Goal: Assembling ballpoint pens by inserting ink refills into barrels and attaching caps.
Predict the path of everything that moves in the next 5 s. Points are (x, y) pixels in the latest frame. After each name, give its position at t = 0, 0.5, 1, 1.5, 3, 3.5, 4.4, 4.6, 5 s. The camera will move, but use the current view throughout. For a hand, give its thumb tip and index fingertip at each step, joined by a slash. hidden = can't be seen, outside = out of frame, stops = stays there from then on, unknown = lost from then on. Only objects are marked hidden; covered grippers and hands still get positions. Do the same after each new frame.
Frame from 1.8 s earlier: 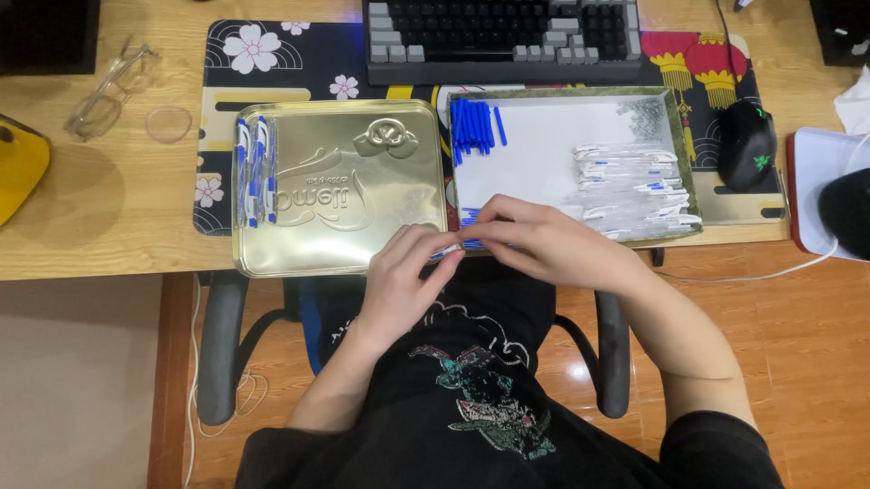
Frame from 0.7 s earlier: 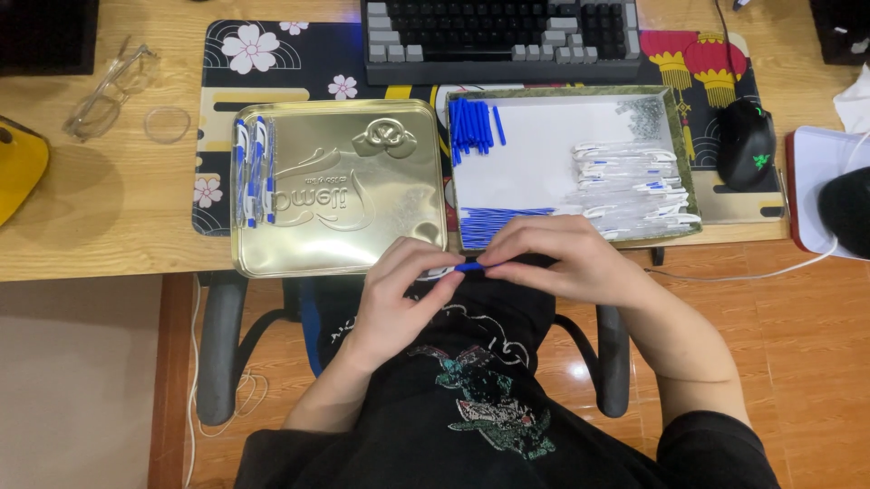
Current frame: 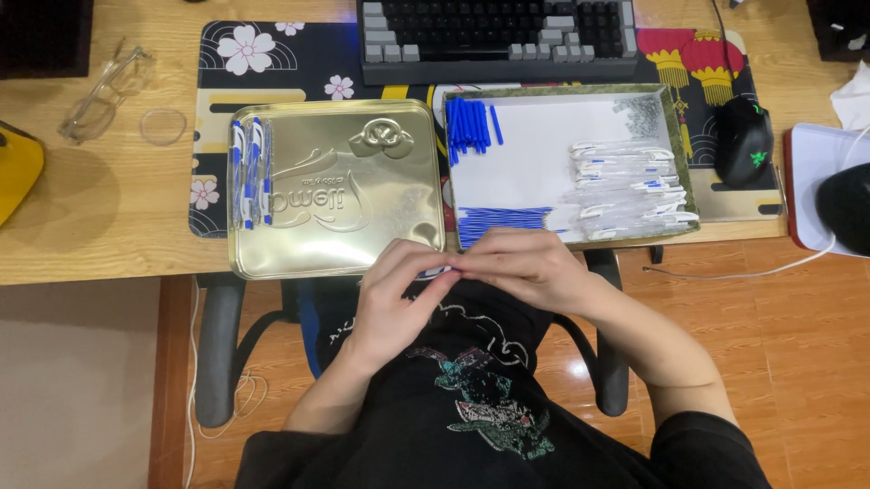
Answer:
clear pen with white clip: (427, 274) (422, 275) (391, 269) (376, 265) (391, 273) (408, 263) (334, 182) (343, 182) (361, 202)
blue pen plunger cap: (435, 264) (410, 257) (387, 251) hidden (386, 269) (395, 236) (306, 211) hidden hidden
black computer mouse: (742, 139) (742, 139) (743, 132) (743, 129) (737, 129) stops
left hand: (454, 270)/(458, 259) (453, 270)/(453, 257) (376, 250)/(415, 271) (375, 236)/(386, 277) (385, 250)/(396, 292) (404, 248)/(425, 249) (324, 204)/(325, 188) (319, 209)/(321, 197) (327, 216)/(331, 202)
right hand: (467, 272)/(446, 267) (470, 281)/(439, 260) (739, 86)/(719, 85) (768, 114)/(760, 105) (740, 111)/(745, 102) (739, 107)/(743, 104) (741, 112)/(744, 105) (741, 112)/(743, 108) (731, 123)/(739, 109)

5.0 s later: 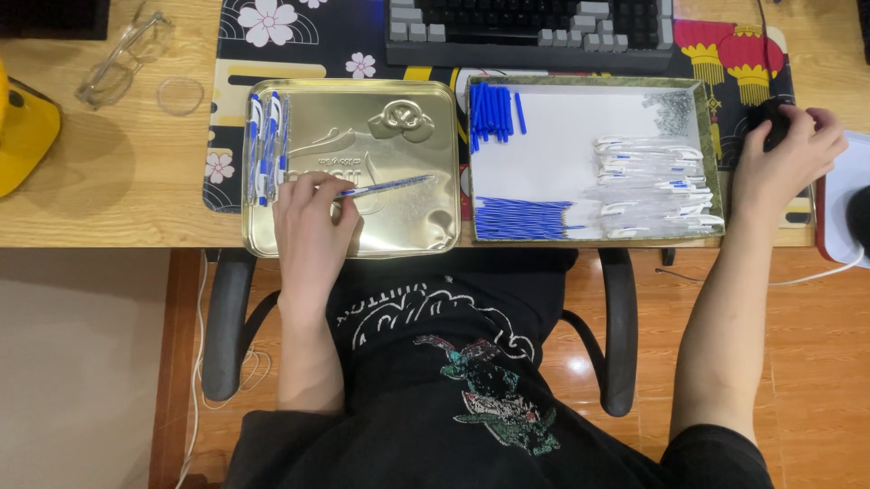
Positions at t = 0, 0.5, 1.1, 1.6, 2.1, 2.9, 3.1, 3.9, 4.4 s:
clear pen with white clip: (379, 187) (347, 150) (291, 140) stops
black computer mouse: (771, 134) (771, 134) (764, 135) (767, 132) (786, 133) (801, 134) (799, 130) (786, 130) (788, 131)
left hand: (346, 200)/(351, 186) (334, 190)/(335, 183) (315, 178)/(306, 165) (312, 178)/(300, 164) (338, 194)/(323, 166) (470, 234)/(474, 227) (461, 242)/(465, 235) (385, 282)/(389, 274) (456, 273)/(456, 261)
right hand: (769, 128)/(780, 113) (770, 128)/(780, 114) (769, 127)/(779, 114) (771, 129)/(779, 113) (780, 120)/(796, 109) (813, 118)/(815, 113) (811, 113)/(814, 109) (814, 116)/(810, 114) (818, 116)/(814, 114)

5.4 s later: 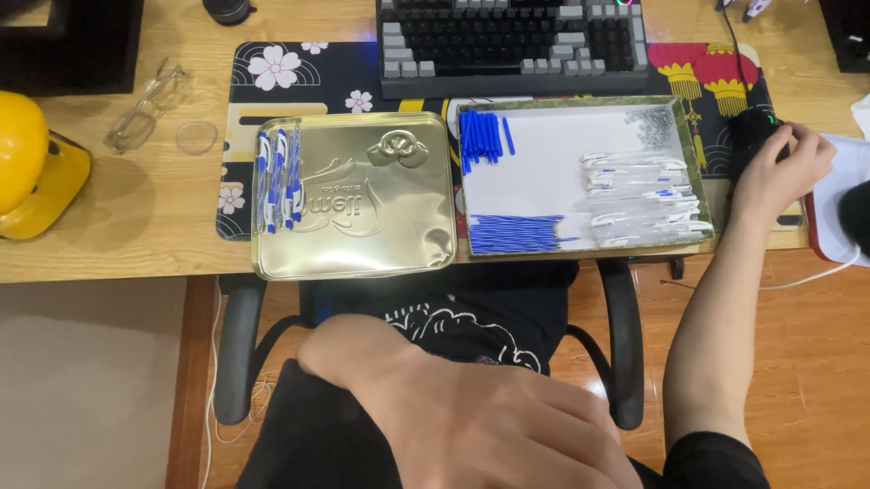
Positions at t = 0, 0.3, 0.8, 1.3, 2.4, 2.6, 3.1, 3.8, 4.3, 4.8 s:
clear pen barrel with white clip: (633, 160) (633, 160) (633, 160) (633, 160) (623, 151) (625, 148) (581, 158) (499, 262) (508, 271) (501, 262)
left hand: outside outside outside outside (474, 329)/(499, 315) (450, 296)/(461, 269) (471, 277)/(483, 253) (496, 291)/(509, 270) (501, 297)/(518, 280) (496, 292)/(513, 259)
right hand: (790, 130)/(786, 127) (828, 125)/(819, 119) (615, 172)/(615, 156) (618, 170)/(616, 169) (614, 151)/(612, 154) (614, 152)/(610, 148) (581, 180)/(584, 173) (604, 144)/(607, 132) (653, 136)/(659, 139) (665, 126)/(656, 128)

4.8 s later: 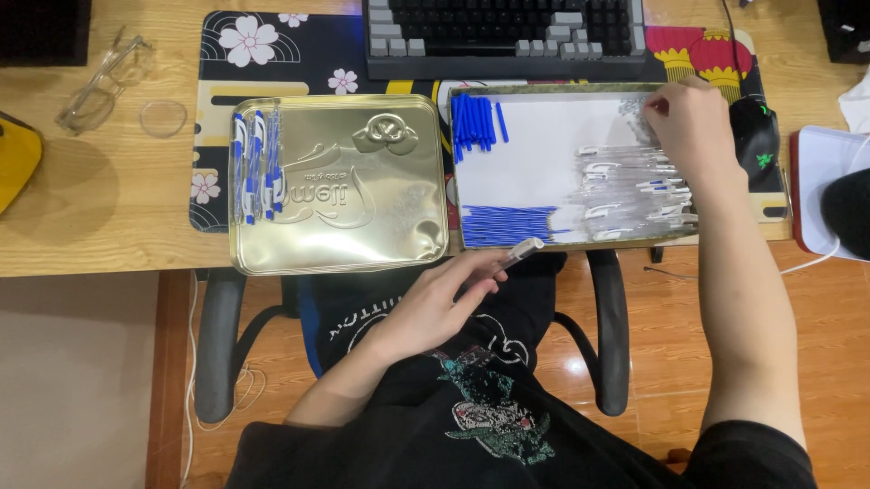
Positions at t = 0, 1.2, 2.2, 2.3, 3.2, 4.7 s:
clear pen barrel with white clip: (503, 262) (489, 250) (482, 248) (482, 247) (489, 258) (445, 227)
thin blue ink refill: hidden hidden (510, 215) (512, 215) (511, 190) (502, 191)
left hand: (489, 285)/(507, 251) (480, 263)/(493, 239) (476, 261)/(488, 237) (475, 261)/(489, 237) (484, 269)/(497, 251) (447, 239)/(450, 215)
right hand: (659, 111)/(650, 113) (536, 252)/(528, 246) (512, 218)/(512, 211) (514, 214)/(514, 207) (735, 122)/(755, 106) (514, 205)/(512, 198)

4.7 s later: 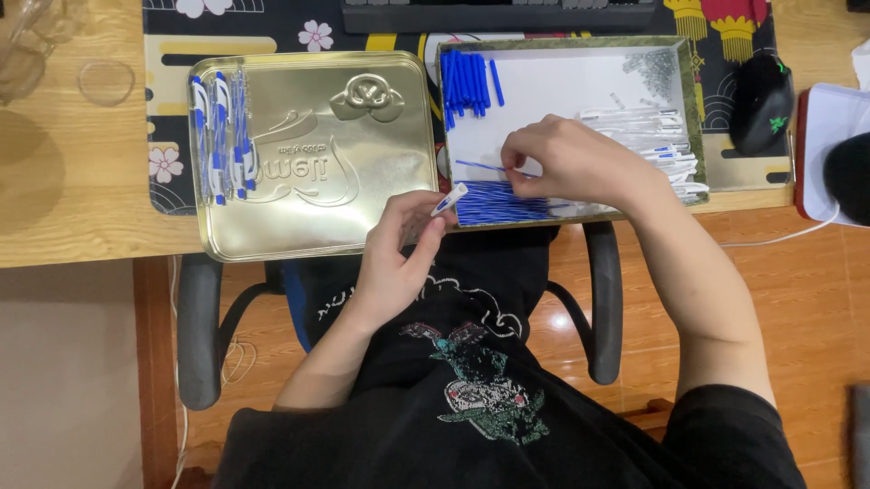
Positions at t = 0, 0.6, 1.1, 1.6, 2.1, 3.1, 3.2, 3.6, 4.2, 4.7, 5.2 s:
clear pen barrel with white clip: (438, 211) (447, 221) (426, 246) (425, 243) (418, 240) (424, 241) (424, 239) (429, 242) (424, 237) (430, 243) (427, 252)
thin blue ink refill: (500, 168) (565, 222) (543, 215) (481, 224) hidden hidden hidden hidden hidden hidden hidden
blue pen plunger cap: (496, 82) (496, 82) (496, 82) (496, 82) (496, 82) (532, 109) (516, 120) (473, 219) (470, 217) (468, 228) (459, 244)
left hand: (440, 222)/(443, 196) (446, 230)/(460, 187) (455, 238)/(461, 227) (452, 234)/(450, 215) (447, 229)/(443, 215) (457, 231)/(454, 216) (456, 228)/(459, 215) (456, 235)/(460, 219) (455, 228)/(455, 214) (458, 238)/(460, 223) (459, 246)/(459, 229)
right hand: (510, 181)/(509, 173) (521, 227)/(523, 220) (514, 214)/(512, 207) (469, 234)/(457, 213) (523, 128)/(504, 83) (535, 116)/(531, 102) (520, 140)/(506, 108) (483, 214)/(473, 201) (483, 217)/(471, 206) (481, 223)/(479, 211) (465, 240)/(453, 231)

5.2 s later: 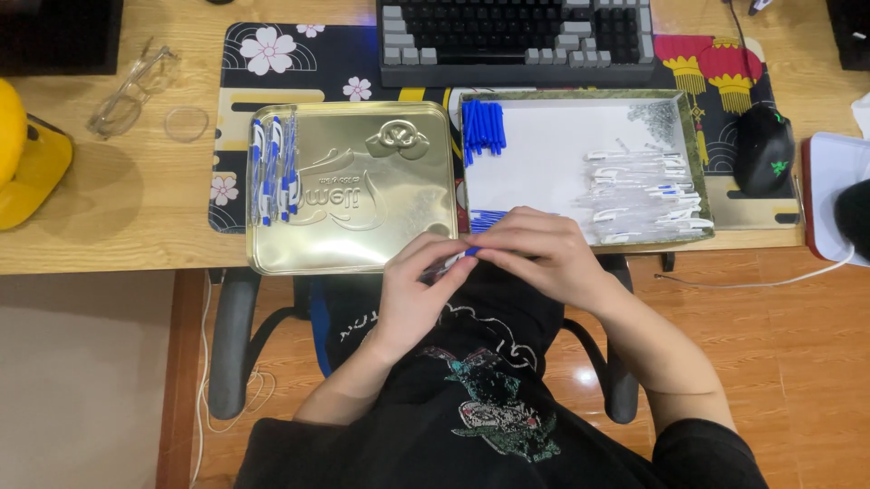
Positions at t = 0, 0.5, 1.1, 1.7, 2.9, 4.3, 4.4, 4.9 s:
black computer mouse: (763, 148) (753, 129) (726, 144) (724, 146) (743, 124) stops
clear pen barrel with white clip: (443, 265) (413, 256) (428, 260) (435, 251) (442, 273) (443, 251) (403, 204) (365, 165)
blue pen plunger cap: (470, 251) (406, 223) (394, 223) (413, 207) hidden (448, 239) (425, 186) (396, 147)
left hand: (472, 261)/(472, 245) (401, 227)/(423, 235) (394, 210)/(411, 248) (422, 223)/(436, 218) (435, 240)/(437, 221) (446, 257)/(449, 232) (417, 208)/(417, 180) (359, 172)/(366, 158)
right hand: (476, 250)/(466, 241) (758, 92)/(760, 80) (716, 148)/(739, 121) (712, 153)/(736, 126) (729, 132)/(758, 98) stops

